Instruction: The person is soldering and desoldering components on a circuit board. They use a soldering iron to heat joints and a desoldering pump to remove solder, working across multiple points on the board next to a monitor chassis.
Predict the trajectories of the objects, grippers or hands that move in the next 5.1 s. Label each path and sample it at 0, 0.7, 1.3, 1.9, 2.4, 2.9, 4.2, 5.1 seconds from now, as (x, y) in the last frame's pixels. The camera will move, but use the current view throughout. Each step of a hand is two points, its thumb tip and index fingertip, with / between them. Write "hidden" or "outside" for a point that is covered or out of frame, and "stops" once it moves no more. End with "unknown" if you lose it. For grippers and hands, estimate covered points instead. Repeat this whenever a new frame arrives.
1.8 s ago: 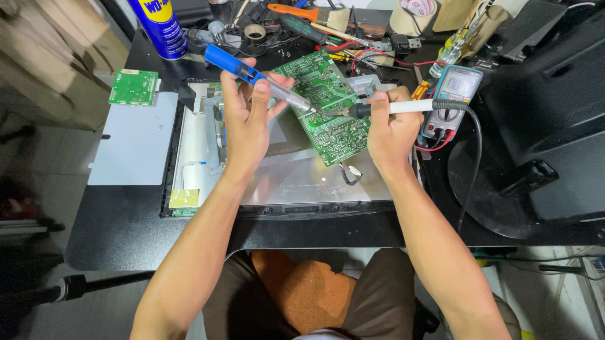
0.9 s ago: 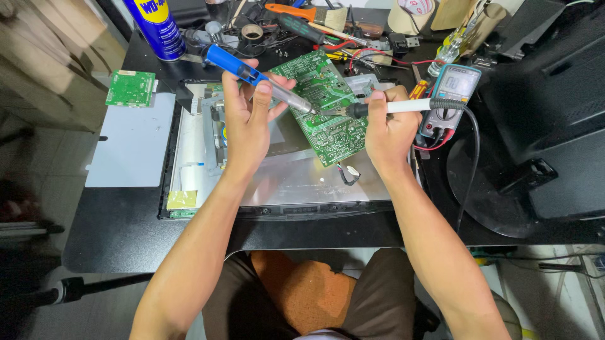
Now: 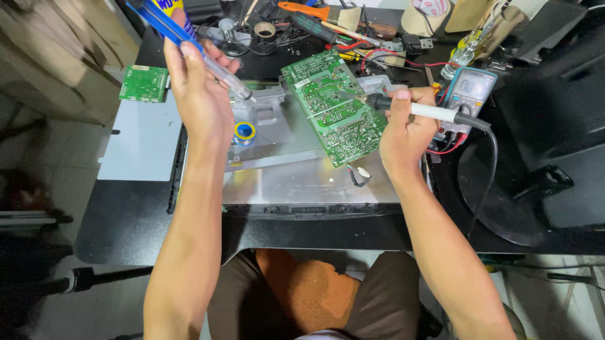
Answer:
blue and silver desoldering pump: (194, 49) (113, 74) (103, 79) (117, 78) (234, 107) (231, 118) (266, 111) (268, 110)
white-handled soldering iron: (416, 110) (417, 104) (419, 104) (416, 106) (405, 111) (404, 109) (385, 118) (386, 118)
blue and yellow solder wire spool: (244, 132) (244, 132) (244, 132) (244, 132) (244, 132) (244, 121) (282, 95) (280, 96)
left hand: (184, 50)/(177, 22) (96, 63)/(126, 73) (88, 66)/(113, 73) (96, 64)/(130, 72) (255, 110)/(241, 96) (251, 138)/(243, 112) (288, 115)/(286, 84) (289, 116)/(286, 80)
right hand: (402, 91)/(397, 99) (404, 89)/(400, 97) (407, 89)/(402, 96) (402, 88)/(398, 96) (390, 95)/(388, 99) (389, 95)/(386, 99) (364, 109)/(366, 113) (367, 107)/(368, 111)

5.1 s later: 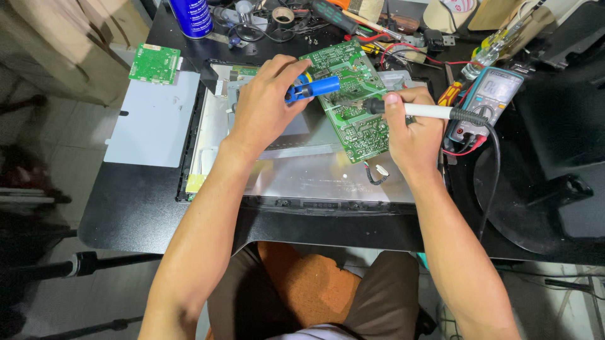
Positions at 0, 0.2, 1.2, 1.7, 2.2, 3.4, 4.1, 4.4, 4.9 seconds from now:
blue and silver desoldering pump: (286, 94) (287, 95) (278, 97) (285, 98) (297, 96) (284, 85) (249, 41) (250, 48) (255, 37)
white-handled soldering iron: (409, 110) (409, 110) (410, 110) (414, 105) (416, 101) (419, 98) (409, 99) stops
blue and yellow solder wire spool: (302, 80) (303, 81) (294, 94) (287, 119) stops
left hand: (308, 102)/(307, 64) (309, 101)/(308, 65) (297, 113)/(293, 75) (309, 119)/(301, 65) (328, 123)/(307, 58) (318, 100)/(297, 52) (216, 24)/(253, 23) (221, 24)/(256, 46) (251, 37)/(260, 19)
right hand: (390, 97)/(390, 102) (390, 97)/(390, 102) (389, 97)/(389, 102) (395, 92)/(392, 99) (397, 89)/(390, 96) (395, 88)/(390, 90) (388, 90)/(383, 93) stops

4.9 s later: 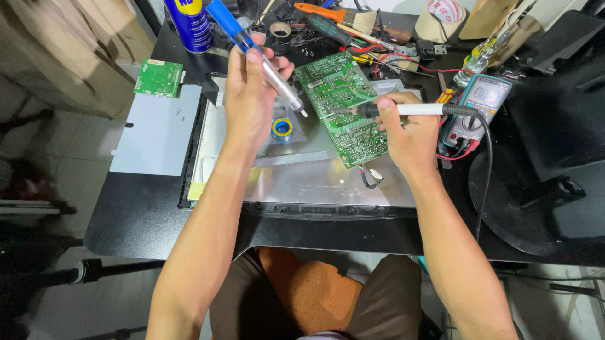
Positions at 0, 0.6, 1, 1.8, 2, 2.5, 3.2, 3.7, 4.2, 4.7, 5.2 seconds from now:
blue and silver desoldering pump: (255, 55) (271, 60) (273, 62) (275, 63) (273, 62) (276, 64) (278, 64) (280, 65) (295, 69) (221, 51) (129, 66)
white-handled soldering iron: (404, 110) (402, 110) (403, 110) (402, 110) (402, 110) (402, 111) (402, 111) (402, 111) (403, 111) (414, 110) (419, 105)
left hand: (252, 55)/(260, 39) (267, 60)/(271, 43) (272, 63)/(275, 47) (274, 64)/(276, 47) (272, 64)/(274, 47) (276, 65)/(277, 48) (278, 65)/(279, 50) (281, 67)/(282, 52) (296, 67)/(297, 57) (202, 43)/(213, 19) (88, 46)/(133, 63)
right hand: (381, 101)/(379, 101) (381, 101)/(379, 104) (381, 102)/(379, 104) (380, 103)/(379, 105) (380, 103)/(379, 104) (380, 103)/(379, 105) (380, 104)/(378, 105) (380, 104)/(379, 106) (381, 103)/(380, 104) (396, 98)/(393, 98) (402, 95)/(398, 96)

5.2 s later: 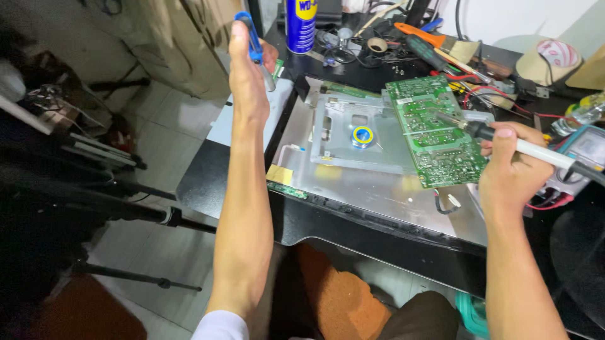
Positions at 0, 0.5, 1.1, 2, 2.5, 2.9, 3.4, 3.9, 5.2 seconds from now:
blue and silver desoldering pump: (257, 54) (251, 50) (337, 60) (378, 82) (372, 80) (368, 78) (369, 78) (369, 78) (382, 88)
white-handled soldering iron: (520, 145) (516, 146) (495, 151) (500, 152) (498, 150) (502, 150) (501, 151) (499, 151) (503, 148)
left hand: (235, 32)/(260, 52) (244, 44)/(262, 59) (337, 60)/(343, 47) (383, 84)/(374, 62) (376, 79)/(368, 62) (372, 77)/(364, 58) (372, 78)/(363, 57) (372, 78)/(364, 56) (386, 89)/(379, 68)
right hand: (504, 132)/(497, 132) (501, 133)/(496, 133) (477, 138)/(473, 139) (479, 138)/(475, 139) (478, 137)/(474, 137) (482, 138)/(473, 139) (478, 140)/(471, 140) (476, 141)/(469, 141) (481, 135)/(475, 137)

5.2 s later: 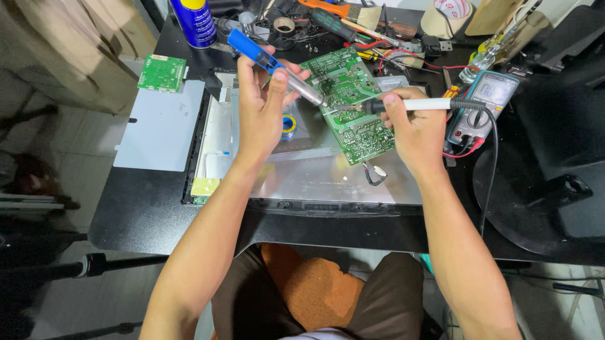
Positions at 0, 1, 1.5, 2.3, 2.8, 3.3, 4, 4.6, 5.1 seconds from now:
blue and silver desoldering pump: (278, 69) (273, 67) (273, 68) (294, 105) (300, 98) (299, 98) (270, 108) (278, 92) (291, 93)
white-handled soldering iron: (409, 105) (423, 104) (416, 109) (416, 115) (417, 112) (414, 112) (420, 113) (417, 116) (411, 116)
blue and yellow solder wire spool: (287, 125) (287, 125) (287, 125) hidden hidden hidden (282, 123) (290, 98) (301, 98)
left hand: (281, 70)/(270, 48) (276, 68)/(266, 48) (273, 68)/(265, 44) (320, 129)/(301, 97) (331, 137)/(303, 89) (329, 138)/(301, 91) (290, 138)/(275, 100) (300, 111)/(287, 88) (311, 113)/(298, 85)
right hand: (387, 96)/(384, 99) (402, 90)/(396, 95) (394, 96)/(390, 103) (396, 100)/(389, 108) (399, 98)/(386, 110) (394, 99)/(383, 109) (402, 97)/(394, 106) (398, 100)/(391, 108) (391, 101)/(386, 108)

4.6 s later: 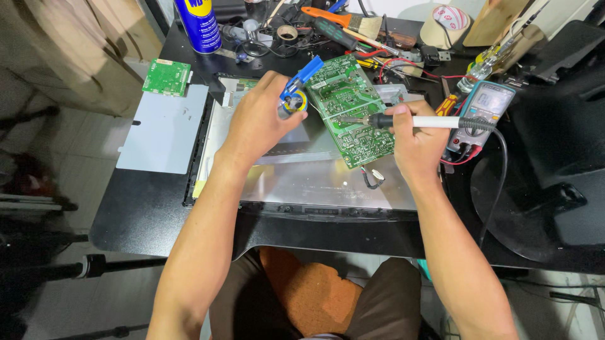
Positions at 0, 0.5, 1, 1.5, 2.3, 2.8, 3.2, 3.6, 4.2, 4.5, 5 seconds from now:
blue and silver desoldering pump: (282, 96) (294, 98) (295, 98) (297, 98) (301, 102) (283, 114) (270, 72) (259, 72) (276, 72) (279, 76) (284, 79)
blue and yellow solder wire spool: (294, 102) (304, 103) (306, 103) (308, 103) (312, 105) (290, 127) stops
left hand: (302, 116)/(290, 93) (314, 117)/(301, 90) (316, 117)/(302, 90) (317, 117)/(304, 89) (320, 119)/(308, 92) (297, 140)/(285, 113) (267, 63)/(289, 63) (245, 57)/(261, 46) (275, 66)/(278, 56) (279, 71)/(281, 61) (287, 76)/(287, 66)

